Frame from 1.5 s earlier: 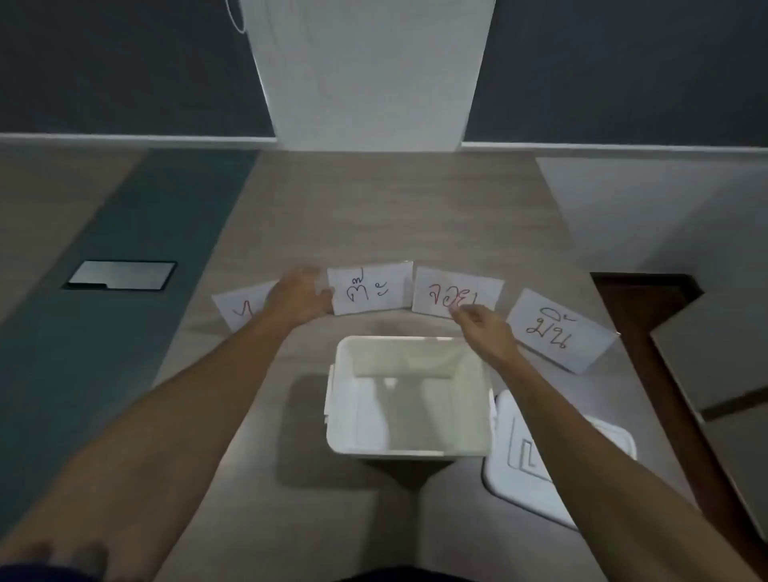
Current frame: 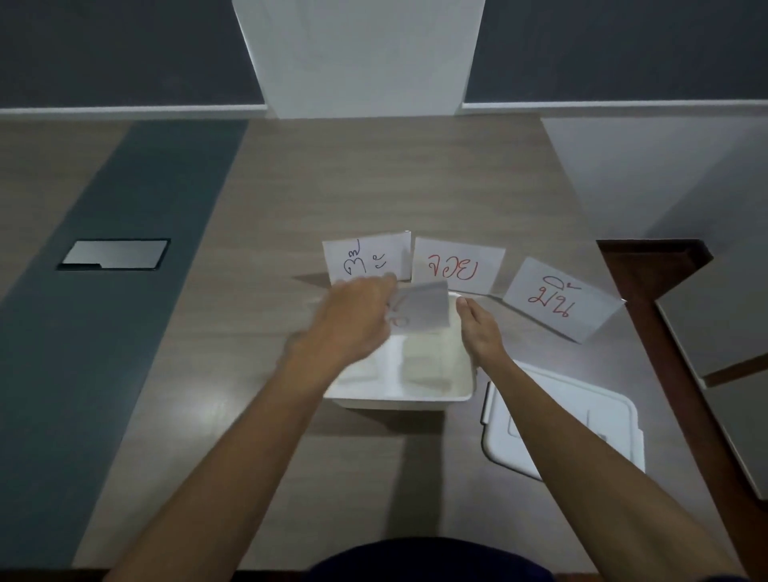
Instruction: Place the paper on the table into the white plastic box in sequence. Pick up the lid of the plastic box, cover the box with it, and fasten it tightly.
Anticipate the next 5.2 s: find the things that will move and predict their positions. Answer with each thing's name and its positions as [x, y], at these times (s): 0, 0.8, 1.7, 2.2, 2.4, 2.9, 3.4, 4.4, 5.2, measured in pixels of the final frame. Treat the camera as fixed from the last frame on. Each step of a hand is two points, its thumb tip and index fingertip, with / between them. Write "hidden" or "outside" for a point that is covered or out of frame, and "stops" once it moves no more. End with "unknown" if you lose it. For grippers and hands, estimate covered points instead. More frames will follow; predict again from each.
white paper name card with red writing: [402, 307] [391, 393] hidden hidden hidden hidden hidden hidden hidden
white paper name card with dark writing: [367, 258] [374, 248] [405, 363] [389, 364] [389, 364] [389, 364] hidden hidden hidden
white paper name card reading จอย: [456, 265] [456, 265] [456, 265] [456, 265] [451, 266] [411, 288] [411, 366] hidden hidden
white paper name card reading มิ้น: [560, 300] [560, 300] [560, 300] [560, 300] [560, 300] [560, 300] [560, 300] [405, 355] hidden
white plastic box lid: [566, 426] [566, 426] [566, 426] [566, 426] [566, 426] [566, 426] [566, 426] [566, 426] [586, 444]
left hand: [377, 308]/[384, 297] [385, 249]/[378, 232] [394, 352]/[382, 363] [340, 326]/[341, 304] [332, 323]/[339, 297] [339, 314]/[339, 291] [351, 308]/[351, 284] [362, 301]/[364, 277] [586, 395]/[576, 358]
right hand: [461, 299]/[450, 306] [464, 296]/[455, 310] [466, 294]/[453, 300] [451, 253]/[464, 230] [459, 257]/[458, 243] [429, 281]/[423, 269] [474, 292]/[473, 283] [414, 345]/[417, 359] [596, 452]/[641, 443]

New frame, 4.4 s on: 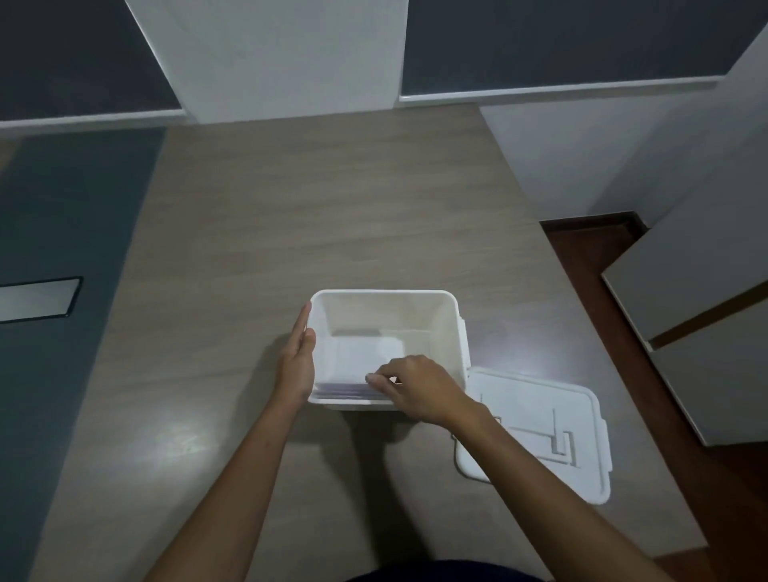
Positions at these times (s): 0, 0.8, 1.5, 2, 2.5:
white plastic box lid: [535, 432] [560, 453] [570, 375] [385, 348] [375, 337]
left hand: [310, 332]/[310, 304] [551, 406]/[537, 367] [524, 359]/[479, 320] [337, 348]/[302, 342] [328, 341]/[310, 343]
right hand: [371, 376]/[377, 388] [565, 452]/[606, 436] [595, 378]/[624, 373] [424, 339]/[459, 316] [417, 319]/[456, 322]

